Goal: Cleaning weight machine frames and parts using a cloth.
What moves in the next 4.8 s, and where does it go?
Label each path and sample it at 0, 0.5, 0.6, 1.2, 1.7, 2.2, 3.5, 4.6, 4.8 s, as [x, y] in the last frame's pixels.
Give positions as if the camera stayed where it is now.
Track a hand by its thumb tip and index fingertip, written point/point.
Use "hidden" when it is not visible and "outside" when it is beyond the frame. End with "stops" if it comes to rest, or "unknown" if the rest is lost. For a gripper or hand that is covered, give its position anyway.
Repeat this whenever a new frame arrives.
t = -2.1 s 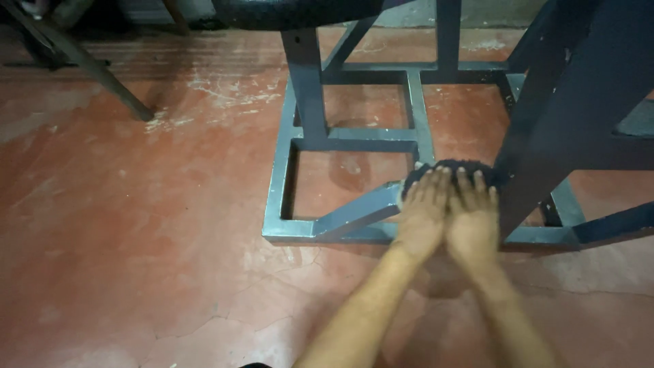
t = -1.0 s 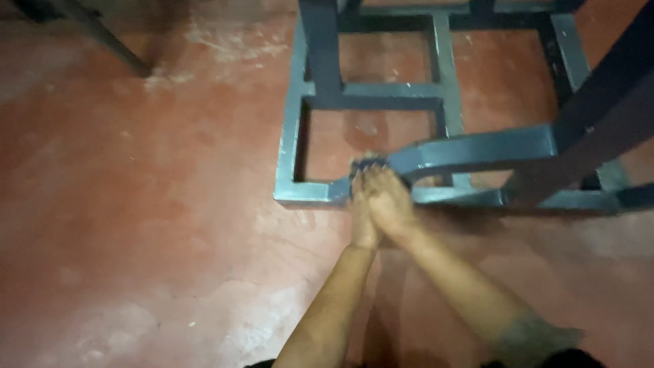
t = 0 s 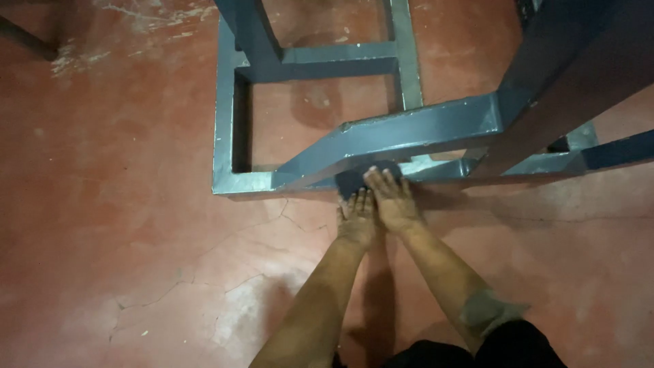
dark cleaning cloth: [364, 180] [368, 173] [361, 175] [424, 167] [360, 182] [275, 152] [264, 184] [354, 123] [389, 122]
left hand: [375, 222]/[368, 189] [366, 210]/[365, 179] [358, 208]/[359, 174] [401, 208]/[401, 173] [354, 206]/[340, 201] [297, 198]/[297, 187] [280, 203]/[260, 192] [380, 186]/[346, 135] [435, 199]/[414, 138]
right hand: [377, 200]/[368, 179] [370, 188]/[374, 164] [361, 189]/[356, 169] [409, 180]/[418, 157] [363, 188]/[358, 175] [285, 205]/[267, 173] [266, 219]/[259, 194] [363, 183]/[354, 142] [397, 187]/[395, 142]

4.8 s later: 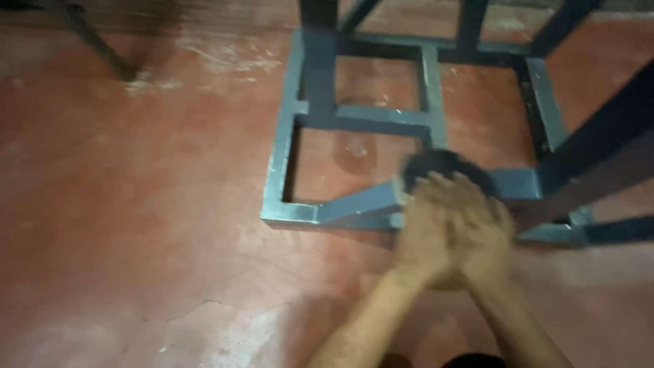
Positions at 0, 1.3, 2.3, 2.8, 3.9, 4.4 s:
dark cleaning cloth: [443, 170] [456, 167] [431, 166] [587, 303] hidden hidden
left hand: [473, 232]/[462, 183] [437, 206]/[447, 172] [403, 227]/[418, 175] [515, 281]/[571, 5] unknown
right hand: [446, 219]/[449, 184] [448, 207]/[452, 176] [442, 223]/[431, 178] outside/[568, 198] unknown

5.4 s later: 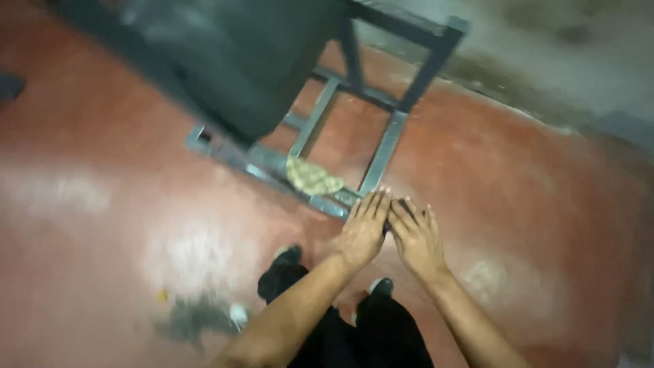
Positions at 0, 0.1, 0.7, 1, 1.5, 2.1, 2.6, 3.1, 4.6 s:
dark cleaning cloth: [391, 215] [391, 216] [392, 212] [373, 203] [373, 202] [373, 203] [372, 205] [376, 202] [368, 203]
left hand: [381, 225]/[384, 193] [383, 225]/[382, 196] [391, 229]/[373, 203] [388, 232]/[372, 206] [396, 218]/[379, 207] [396, 220]/[380, 206] [392, 220]/[376, 205] [391, 216]/[374, 200] [388, 223]/[374, 206]
right hand: [393, 223]/[389, 204] [401, 233]/[393, 214] [404, 225]/[390, 209] [391, 225]/[377, 207] [392, 211]/[382, 195] [389, 208]/[379, 197] [385, 207]/[373, 196] stops

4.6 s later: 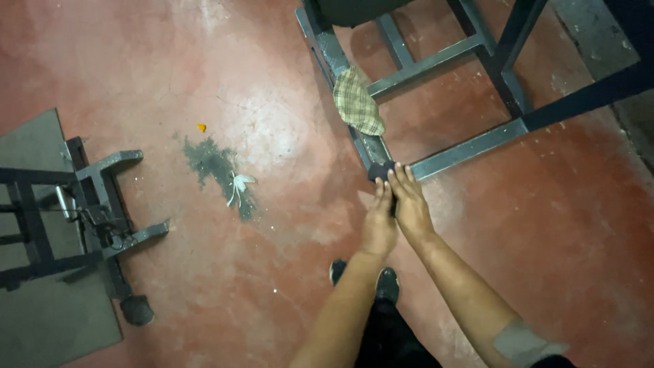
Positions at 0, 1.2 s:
left hand: [387, 209]/[387, 181] [383, 183]/[383, 166]
right hand: [397, 192]/[391, 171] [399, 174]/[395, 166]

